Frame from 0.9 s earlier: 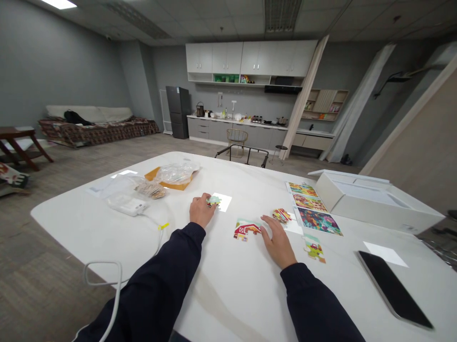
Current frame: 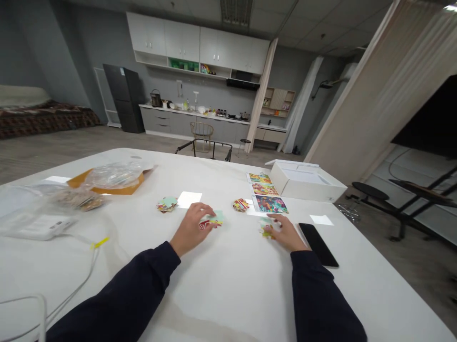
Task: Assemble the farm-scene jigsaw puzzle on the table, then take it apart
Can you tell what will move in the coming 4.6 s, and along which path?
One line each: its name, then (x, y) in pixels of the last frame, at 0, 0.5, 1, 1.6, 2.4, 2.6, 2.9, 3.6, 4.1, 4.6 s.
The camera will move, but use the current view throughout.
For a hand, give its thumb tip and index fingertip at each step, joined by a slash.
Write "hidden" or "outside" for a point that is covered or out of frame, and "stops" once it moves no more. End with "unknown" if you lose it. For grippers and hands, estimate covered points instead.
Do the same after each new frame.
pale green puzzle piece: (218, 218) (254, 226) (226, 221) (223, 222) (241, 223) stops
pale green puzzle piece: (169, 202) (169, 202) (169, 202) (169, 202) (169, 202) (169, 202) (169, 202) (170, 202) (169, 202) (242, 218)
left hand: (216, 223)/(217, 218) (250, 228)/(253, 224) (223, 226)/(222, 209) (213, 235)/(216, 223) (214, 234)/(216, 226) (214, 234)/(215, 229) (205, 218)/(205, 213) (173, 204)/(167, 197) (174, 205)/(166, 196) (242, 236)/(239, 220)
right hand: (267, 226)/(268, 216) (258, 236)/(261, 219) (237, 225)/(235, 214) (232, 225)/(226, 221) (246, 226)/(244, 217) (245, 226)/(242, 218) (244, 227)/(241, 218) (243, 223)/(242, 213) (244, 222)/(243, 212) (246, 213)/(247, 210)

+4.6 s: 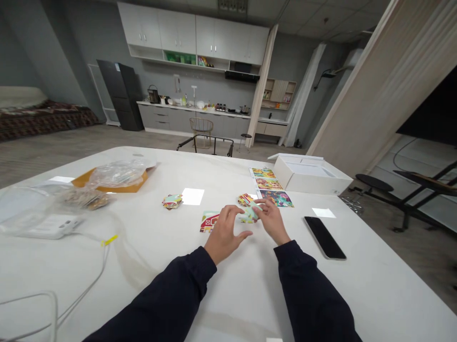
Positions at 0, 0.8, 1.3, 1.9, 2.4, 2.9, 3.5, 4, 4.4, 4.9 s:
pale green puzzle piece: (248, 213) (254, 219) (253, 220) (258, 219) stops
left hand: (249, 231)/(245, 215) (247, 236)/(250, 226) stops
right hand: (252, 208)/(253, 205) (255, 216)/(254, 214) (256, 218)/(254, 215) (272, 215)/(269, 211) (268, 228)/(267, 216) (267, 228)/(267, 214) (264, 227)/(263, 217) (267, 222)/(263, 217) stops

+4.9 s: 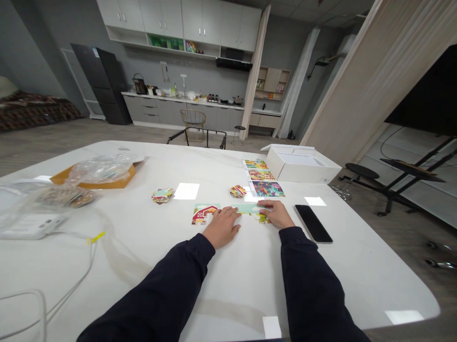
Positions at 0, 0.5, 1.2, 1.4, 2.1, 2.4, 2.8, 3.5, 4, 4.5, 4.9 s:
green tractor puzzle section: (263, 215) (258, 214) (264, 213) (264, 212) (255, 211) (253, 212) (259, 213) stops
pale green puzzle piece with red edge: (163, 194) (163, 194) (163, 193) (162, 192) (164, 194) (164, 192) (219, 210) (227, 208) (224, 208) stops
left hand: (238, 226)/(242, 216) (213, 203)/(216, 200) (167, 197)/(160, 189) (167, 198)/(159, 190) (169, 199)/(162, 192) (171, 197)/(165, 190) (220, 216)/(222, 208) (224, 214)/(229, 211) (222, 215)/(224, 200) (219, 218)/(218, 207) (219, 218)/(218, 208)
right hand: (261, 210)/(257, 205) (255, 212)/(252, 206) (263, 212)/(262, 208) (261, 209)/(262, 202) (248, 212)/(247, 205) (246, 213)/(243, 208) (237, 214)/(232, 206) (236, 215)/(231, 207) (233, 216)/(228, 204) (228, 220)/(220, 211) (228, 218)/(221, 211)

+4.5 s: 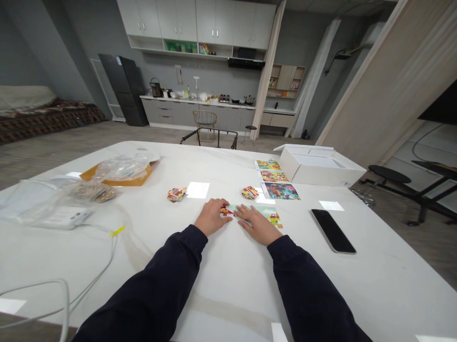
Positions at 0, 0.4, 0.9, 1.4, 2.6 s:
left hand: (230, 219)/(229, 208) (231, 219)/(229, 208) (231, 219)/(229, 208) (231, 219)/(229, 210) (223, 211)/(223, 202)
right hand: (240, 221)/(232, 213) (240, 219)/(233, 212) (241, 218)/(234, 213) (242, 218)/(235, 214) (249, 215)/(245, 205)

